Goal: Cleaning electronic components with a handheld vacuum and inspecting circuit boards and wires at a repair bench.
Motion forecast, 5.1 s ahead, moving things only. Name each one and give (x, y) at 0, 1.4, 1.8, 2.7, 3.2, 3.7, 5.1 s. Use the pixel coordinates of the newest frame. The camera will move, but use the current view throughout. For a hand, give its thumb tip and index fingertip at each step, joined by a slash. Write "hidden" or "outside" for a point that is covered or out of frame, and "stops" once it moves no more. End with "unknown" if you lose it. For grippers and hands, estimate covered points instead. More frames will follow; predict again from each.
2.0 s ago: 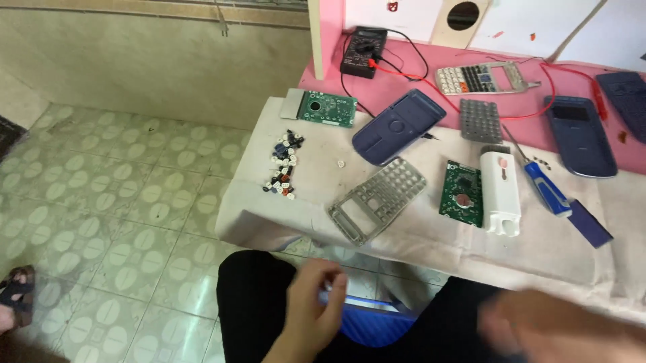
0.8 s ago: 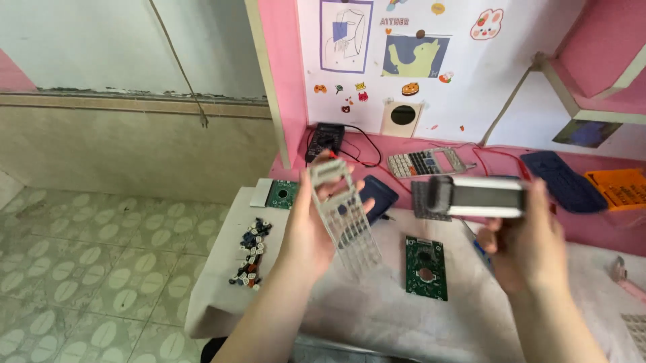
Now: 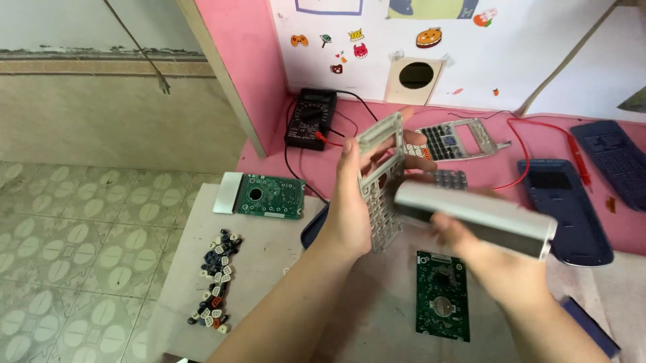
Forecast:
grey calculator front frame: (381, 184) (352, 170) (345, 162) (335, 163) (341, 161) (351, 161) (376, 182)
white handheld cleaning brush: (469, 219) (438, 210) (423, 226) (430, 210) (432, 216) (430, 220) (462, 203)
left hand: (351, 138)/(408, 115) (314, 144)/(365, 99) (300, 143)/(358, 99) (290, 144)/(346, 94) (298, 144)/(356, 95) (307, 153)/(366, 113) (354, 153)/(403, 115)
right hand: (435, 222)/(444, 211) (412, 223)/(418, 202) (408, 234)/(414, 214) (405, 224)/(413, 204) (408, 219)/(402, 210) (408, 229)/(411, 200) (434, 210)/(430, 195)

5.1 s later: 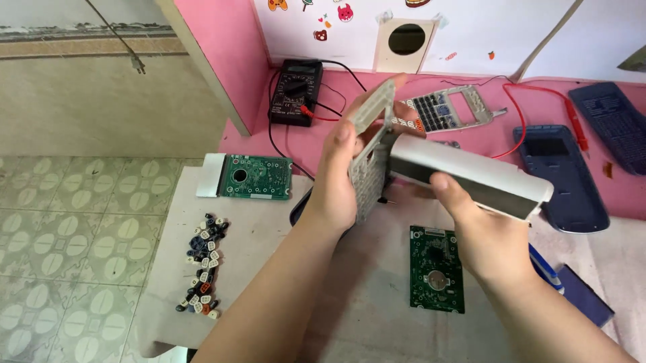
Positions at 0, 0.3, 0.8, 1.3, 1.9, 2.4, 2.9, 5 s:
grey calculator front frame: (370, 156) (358, 153) (338, 144) (334, 144) (345, 153) (350, 124) (344, 141) (376, 168)
white handheld cleaning brush: (464, 175) (453, 177) (431, 193) (430, 205) (445, 174) (446, 184) (444, 184) hidden
left hand: (344, 124)/(399, 79) (323, 112)/(384, 73) (294, 107)/(358, 65) (296, 106)/(349, 72) (318, 115)/(366, 72) (353, 149)/(351, 85) (347, 163)/(344, 89) (367, 170)/(384, 100)
right hand: (434, 185)/(430, 169) (425, 186)/(432, 170) (407, 197)/(404, 183) (408, 208)/(404, 201) (426, 174)/(414, 172) (434, 175)/(416, 186) (426, 178)/(409, 184) unknown

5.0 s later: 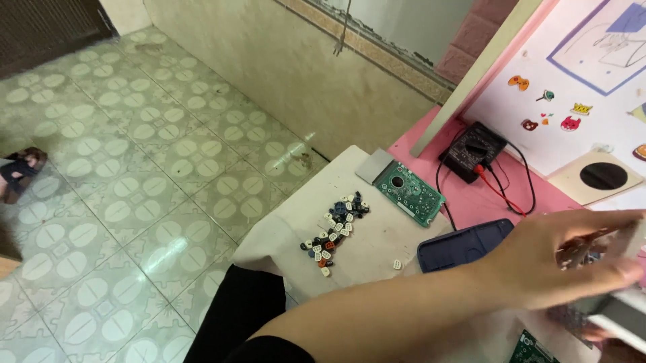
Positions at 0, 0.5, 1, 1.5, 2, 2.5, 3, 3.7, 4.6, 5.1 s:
grey calculator front frame: (611, 267) (620, 350) (320, 254) (393, 227) (445, 222) (426, 197) (405, 213) (439, 195) (514, 237) (471, 206)
white handheld cleaning brush: hidden hidden (583, 289) (605, 306) outside outside outside outside (644, 339) (640, 338)
left hand: (632, 266)/outside outside/(628, 324) (342, 287)/(317, 196) (425, 250)/(389, 186) (471, 235)/(453, 183) (433, 214)/(444, 151) (421, 231)/(412, 170) (453, 209)/(450, 148) (527, 269)/(520, 187) (486, 220)/(488, 163)

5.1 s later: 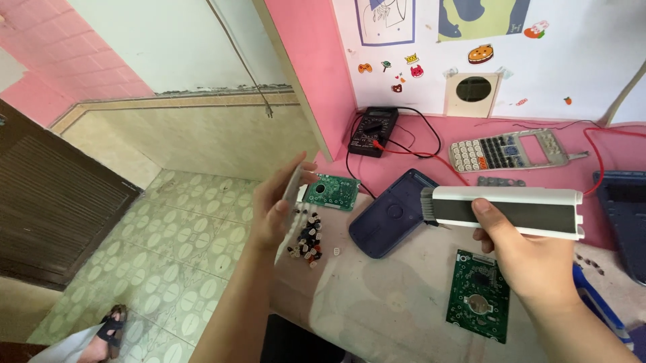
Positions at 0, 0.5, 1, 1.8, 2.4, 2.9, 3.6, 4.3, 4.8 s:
grey calculator front frame: (292, 194) (312, 202) (287, 223) (298, 216) (314, 199) (332, 195) (395, 175) (366, 176) (400, 288)
white handheld cleaning brush: (502, 211) (504, 212) (504, 212) (506, 213) (507, 213) (490, 205) (455, 216) (511, 198) (530, 196)
left hand: (283, 201)/(304, 157) (301, 217)/(330, 169) (286, 243)/(293, 191) (324, 215)/(288, 187) (332, 173)/(287, 172) (298, 157)/(329, 132) (376, 163)/(406, 120) (325, 145)/(370, 115) (431, 302)/(396, 273)
right hand: (480, 200)/(484, 212) (482, 200)/(487, 217) (479, 202)/(486, 217) (482, 202)/(491, 215) (482, 201)/(490, 218) (478, 198)/(474, 224) (438, 230)/(438, 228) (489, 188)/(489, 214) (511, 184)/(510, 197)

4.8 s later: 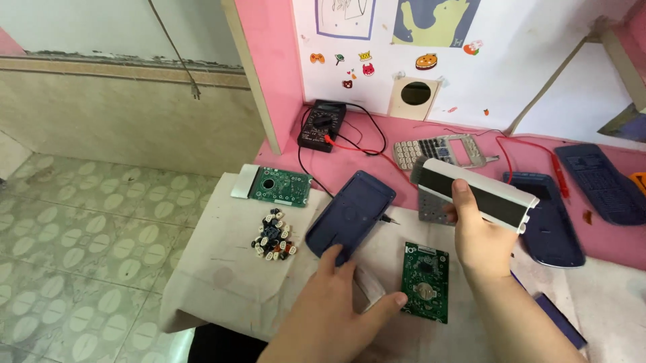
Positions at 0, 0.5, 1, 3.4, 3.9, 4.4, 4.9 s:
grey calculator front frame: (367, 285) (396, 258) (507, 237) hidden (353, 330) (322, 312) (318, 313)
white handheld cleaning brush: (474, 194) (500, 186) outside hidden outside outside outside
dark blue calculator back cover: (350, 217) (383, 203) (469, 189) (610, 273) stops
left hand: (402, 297)/(359, 270) (430, 265)/(406, 266) (540, 257)/(491, 271) (393, 307)/(465, 321) (314, 253)/(393, 267) (295, 241)/(360, 256) (295, 237)/(356, 255)
right hand: (461, 183)/(457, 194) (492, 174)/(482, 188) outside unknown

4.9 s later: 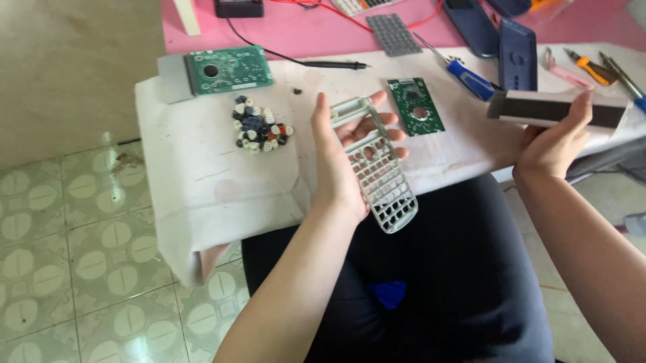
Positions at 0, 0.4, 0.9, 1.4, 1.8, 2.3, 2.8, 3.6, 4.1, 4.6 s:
grey calculator front frame: (373, 165) (377, 157) (427, 51) outside outside outside outside outside outside outside
white handheld cleaning brush: (557, 110) (561, 106) (594, 63) outside outside (437, 10) (445, 24) (432, 1) (438, 19) (440, 13)
left hand: (320, 98)/(385, 95) (325, 93)/(392, 90) outside outside outside outside outside outside outside outside
right hand: (586, 96)/(560, 101) (587, 96)/(564, 100) (645, 58)/(565, 36) outside (406, 20)/outside (404, 24)/(403, 10) (416, 30)/(407, 22) (410, 15)/(412, 11) (414, 36)/(412, 27) (419, 29)/(410, 35)

